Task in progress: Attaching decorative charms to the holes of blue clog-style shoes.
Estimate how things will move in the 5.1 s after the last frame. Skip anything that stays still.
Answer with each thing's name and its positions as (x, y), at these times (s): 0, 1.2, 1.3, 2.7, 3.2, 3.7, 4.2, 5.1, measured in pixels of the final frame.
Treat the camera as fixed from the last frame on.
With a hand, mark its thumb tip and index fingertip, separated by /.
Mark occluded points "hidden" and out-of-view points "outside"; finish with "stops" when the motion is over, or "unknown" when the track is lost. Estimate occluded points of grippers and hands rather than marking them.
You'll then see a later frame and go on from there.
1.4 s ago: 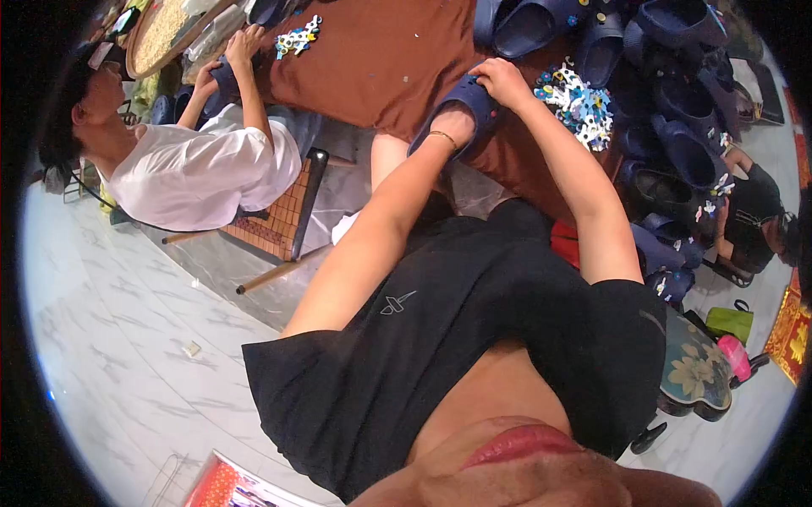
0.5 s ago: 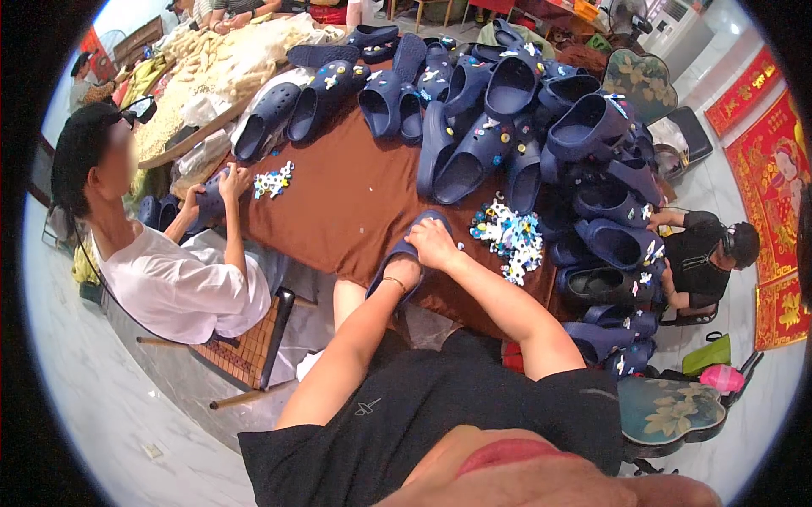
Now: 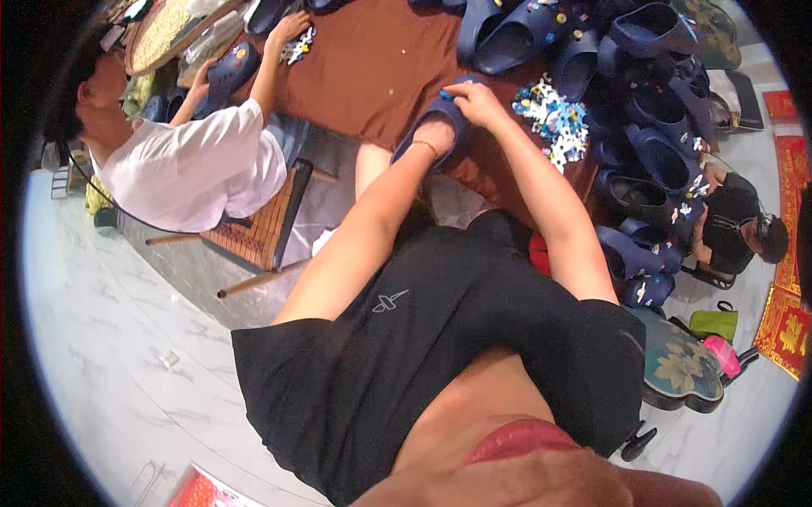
left hand: (455, 132)/(453, 134) (440, 139)/(437, 142) (439, 140)/(436, 143) (441, 146)/(438, 151) (441, 146)/(439, 147) (451, 121)/(451, 113) (460, 94)/(460, 87) (506, 16)/(514, 8)
right hand: (459, 101)/(447, 90) (469, 125)/(465, 113) (477, 128)/(476, 117) (474, 115)/(488, 109) (481, 126)/(482, 125) (434, 104)/(428, 96) (451, 82)/(439, 74) (423, 115)/(392, 91)

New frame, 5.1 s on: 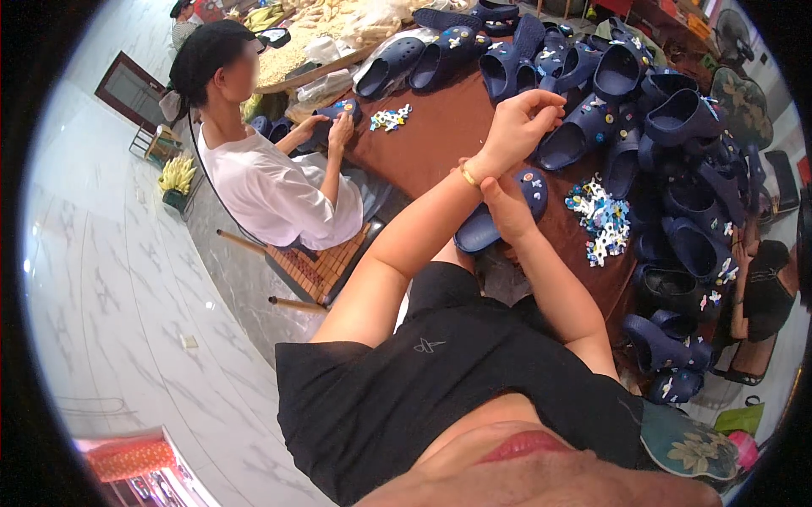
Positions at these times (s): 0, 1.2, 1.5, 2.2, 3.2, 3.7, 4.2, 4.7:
navy clog with colorful charms: (505, 209) (505, 209) (505, 209) (505, 209) (505, 209) (518, 202) (498, 166) (523, 99)
left hand: (557, 113)/(563, 106) (590, 268)/(608, 223) (580, 251)/(600, 201) (601, 292)/(631, 251) (577, 256)/(593, 233) (499, 217)/(495, 187) (466, 172)/(463, 164) (517, 71)/(511, 74)
right hand: (490, 183)/(470, 164) (497, 203)/(502, 175) (496, 209)/(504, 185) (510, 190)/(521, 178) (511, 182)/(514, 175) (559, 230)/(562, 225) (549, 249)/(549, 244) (550, 256)/(550, 250)

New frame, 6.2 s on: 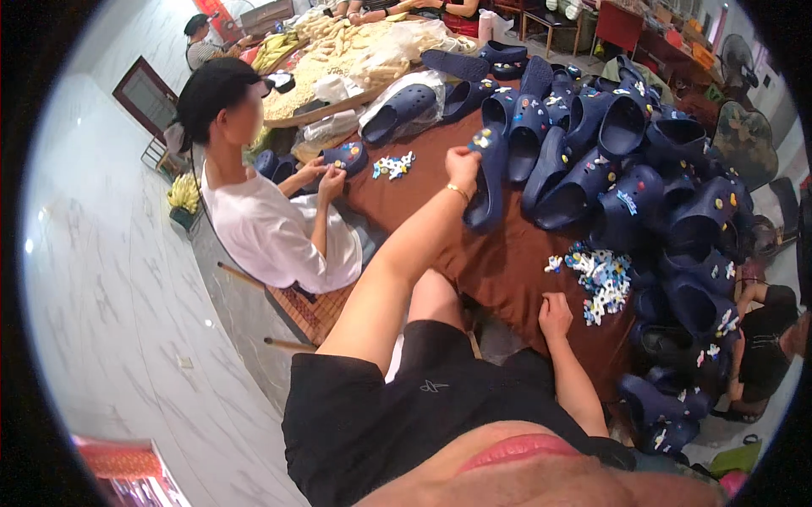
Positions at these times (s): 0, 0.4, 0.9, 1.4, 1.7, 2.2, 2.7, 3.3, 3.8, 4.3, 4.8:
navy clog with white charm: (486, 177) (503, 237) (497, 236) (489, 254) (492, 262) (495, 269) (501, 268) (501, 268) (500, 266) stops
white and yellow figure charm: (481, 142) (508, 206) (511, 206) (510, 236) (514, 265) hidden hidden hidden hidden (521, 269) (520, 270)
left hand: (479, 156)/(471, 151) (506, 242)/(502, 236) (516, 246)/(502, 225) (479, 269)/(480, 251) (479, 271)/(489, 264) (499, 271)/(498, 266) stops
right hand: (549, 302)/(548, 298) (599, 227)/(630, 211) (614, 252)/(644, 234) (538, 260)/(543, 250) (557, 236)/(555, 231) (497, 243)/(500, 245) (496, 243)/(505, 245) (501, 241)/(508, 243) (508, 239)/(516, 242) (576, 236)/(579, 235) (522, 242)/(528, 245)

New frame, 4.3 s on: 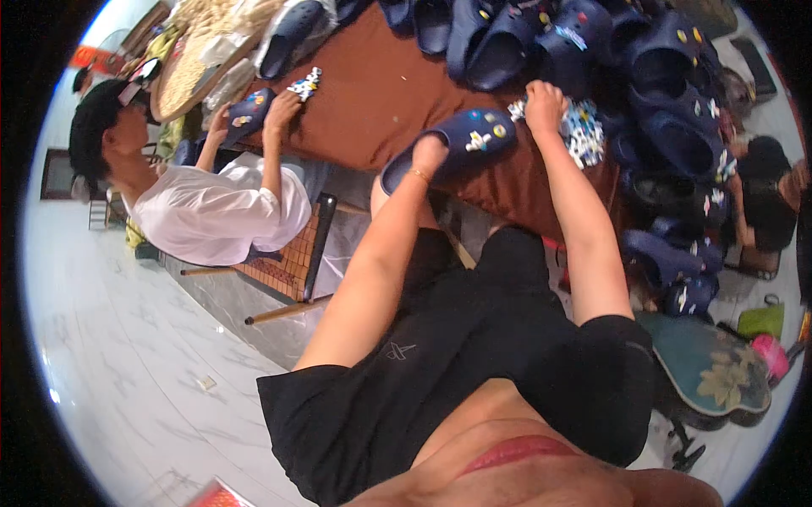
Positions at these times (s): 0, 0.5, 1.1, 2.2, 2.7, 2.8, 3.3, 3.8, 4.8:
navy clog with white charm: (452, 147) (447, 145) (450, 149) (456, 144) (456, 144) (455, 144) (453, 143) (458, 147) (442, 162)
right hand: (529, 91)/(532, 90) (468, 110)/(477, 112) (482, 115)/(486, 113) (494, 115)/(504, 124) (494, 115)/(504, 124) (501, 104)/(510, 115) (471, 149)/(471, 127) (487, 158)/(486, 152) (504, 124)/(500, 111)

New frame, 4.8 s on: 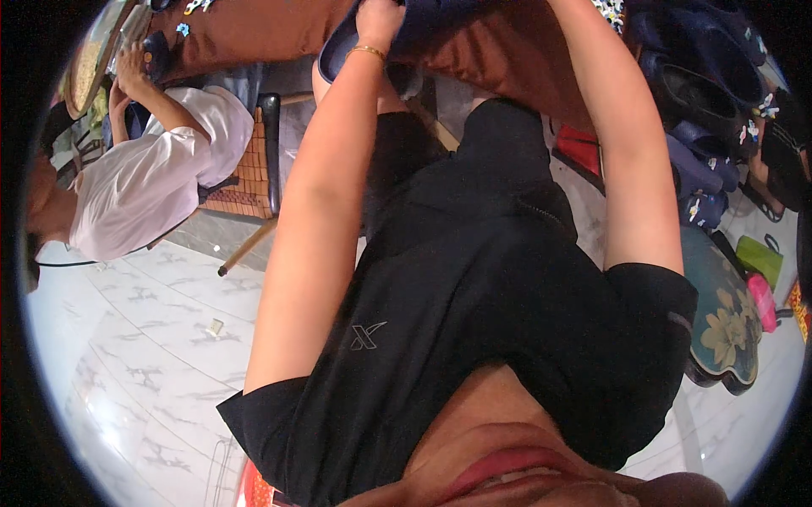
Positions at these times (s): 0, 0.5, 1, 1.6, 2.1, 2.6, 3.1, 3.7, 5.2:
navy clog with white charm: (400, 25) (407, 12) outside (419, 7) outside (417, 1) outside (409, 7) (421, 16)
left hand: (391, 7)/(387, 9) (382, 2)/(377, 7) outside/(395, 3) (416, 11)/(412, 10) (387, 9)/(385, 14) (403, 11)/(399, 13) (405, 2)/(400, 5) (410, 3)/(402, 10) (429, 10)/(424, 11)
right hand: outside outside outside outside outside (566, 23)/(574, 24) outside outside outside

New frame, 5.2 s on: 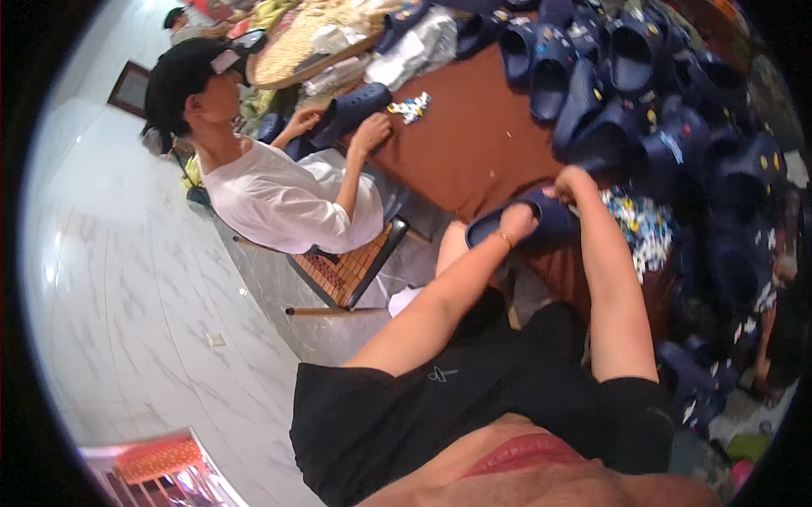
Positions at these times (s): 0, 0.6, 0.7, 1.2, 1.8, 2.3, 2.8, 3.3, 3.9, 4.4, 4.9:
navy clog with white charm: (530, 221) (532, 205) (532, 204) (532, 205) (529, 205) (529, 208) (530, 197) (528, 200) (529, 202) (527, 205) (516, 212)
white rabbit-shaped charm: hidden hidden hidden (644, 253) (554, 218) (549, 213) (593, 205) (581, 205) (550, 208) (551, 209) (544, 210)
left hand: (538, 218)/(534, 217) (519, 201)/(513, 201) (519, 201)/(512, 201) (523, 201)/(519, 199) (524, 205)/(520, 203) (525, 213)/(524, 216) (525, 198)/(519, 198) (527, 199)/(519, 198) (528, 209)/(523, 209) (529, 212)/(527, 209) (527, 207)/(526, 196)
right hand: (552, 196)/(569, 202) (649, 250)/(652, 249) (641, 260)/(647, 260) (641, 249)/(645, 249) (556, 232)/(558, 226) (547, 227)/(548, 221) (602, 218)/(602, 214) (589, 214)/(589, 208) (550, 225)/(555, 217) (554, 216)/(560, 205) (548, 215)/(546, 189)

